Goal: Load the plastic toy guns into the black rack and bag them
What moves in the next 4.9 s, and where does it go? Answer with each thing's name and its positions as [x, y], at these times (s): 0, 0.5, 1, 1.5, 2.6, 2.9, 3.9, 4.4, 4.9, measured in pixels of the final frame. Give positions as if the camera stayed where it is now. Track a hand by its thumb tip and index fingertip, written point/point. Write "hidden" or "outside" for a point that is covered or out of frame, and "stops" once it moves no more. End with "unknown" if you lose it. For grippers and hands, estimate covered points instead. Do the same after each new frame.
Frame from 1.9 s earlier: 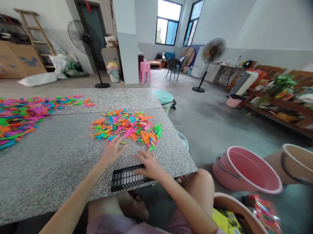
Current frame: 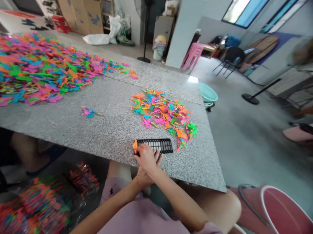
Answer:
orange toy gun: [137, 142] [132, 144] [133, 146] [131, 147] [134, 149] [134, 148] [135, 148] [135, 148] [131, 147]
orange toy gun: [181, 135] [180, 135] [152, 138] [134, 136] stops
pink and green toy gun: hidden hidden [183, 141] [183, 141] [153, 149] [144, 148] [140, 148] [140, 146] [137, 145]
left hand: [161, 167]/[162, 155] [137, 154]/[130, 147] [137, 153]/[134, 152] [137, 153]/[135, 151] [136, 151]/[143, 145] [136, 151]/[144, 144] [137, 150]/[143, 144] [138, 149]/[143, 143] [134, 148]/[141, 142]

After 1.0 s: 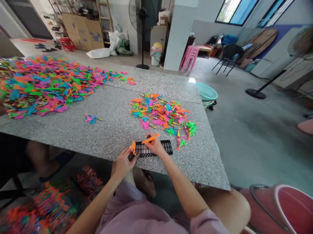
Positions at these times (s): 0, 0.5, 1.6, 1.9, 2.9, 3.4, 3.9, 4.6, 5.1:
orange toy gun: [151, 138] [134, 138] [135, 137] [134, 136] [134, 136] [134, 136] [133, 136] stops
pink and green toy gun: [181, 140] [181, 140] [152, 149] [143, 149] [138, 148] [139, 147] [135, 145] stops
blue and green toy gun: [171, 131] [171, 131] [171, 131] [171, 131] [171, 131] [171, 131] [171, 131] [153, 136] [139, 135]
left hand: [137, 154]/[135, 154] [138, 154]/[135, 153] [135, 151]/[141, 145] [135, 152]/[142, 144] [136, 151]/[141, 144] [137, 150]/[141, 143] [133, 149]/[139, 143] [133, 151]/[136, 144] [133, 151]/[136, 145]
right hand: [142, 142]/[146, 140] [133, 143]/[133, 138] [144, 155]/[145, 153] [140, 156]/[141, 156] unknown

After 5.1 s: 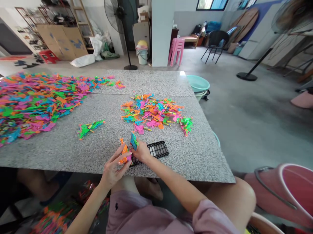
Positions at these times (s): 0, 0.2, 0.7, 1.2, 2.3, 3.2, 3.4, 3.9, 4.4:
black plastic rack: [148, 153] [147, 151] [146, 150] [145, 152] [140, 157] [141, 154] [140, 154] [144, 154] [148, 155]
orange toy gun: [123, 160] [122, 158] [122, 159] [127, 159] [118, 163] [115, 163] [115, 163] [122, 160] [123, 161]
orange toy gun: [124, 146] [122, 145] [122, 144] [121, 142] [116, 146] [114, 145] [114, 145] [121, 141] [125, 143]
pink and green toy gun: [129, 157] [128, 155] [127, 156] hidden [122, 160] hidden hidden hidden hidden
blue and green toy gun: [134, 141] [131, 143] [131, 147] [126, 143] [124, 154] [119, 149] [118, 148] [125, 145] [130, 148]
pink toy gun: [139, 129] [139, 129] [139, 129] [139, 129] [139, 129] [131, 157] [126, 158] [128, 156] [132, 157]
green toy gun: hidden hidden hidden hidden [186, 124] [186, 124] [186, 124] [186, 124] [184, 132]
left hand: [128, 161]/[131, 154] [128, 160]/[130, 153] [128, 159]/[130, 152] [130, 160]/[134, 153] [123, 161]/[124, 156] [123, 161]/[125, 159] [123, 161]/[126, 153] [131, 159]/[131, 154] [133, 159]/[134, 154]
right hand: [131, 150]/[130, 142] [130, 150]/[130, 137] [132, 152]/[126, 147] [129, 150]/[128, 147] [134, 142]/[132, 136] [127, 165]/[129, 160] [127, 164]/[128, 159] [180, 139]/[180, 133] [188, 129]/[182, 128]

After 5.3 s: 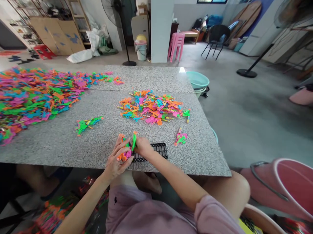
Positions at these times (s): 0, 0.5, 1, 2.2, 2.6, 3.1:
pink and green toy gun: [181, 138] [181, 138] hidden [134, 151] stops
green toy gun: [186, 114] [186, 114] [186, 114] [186, 114] [184, 126] [140, 138]
right hand: [134, 145]/[132, 141] [175, 131]/[169, 129] unknown

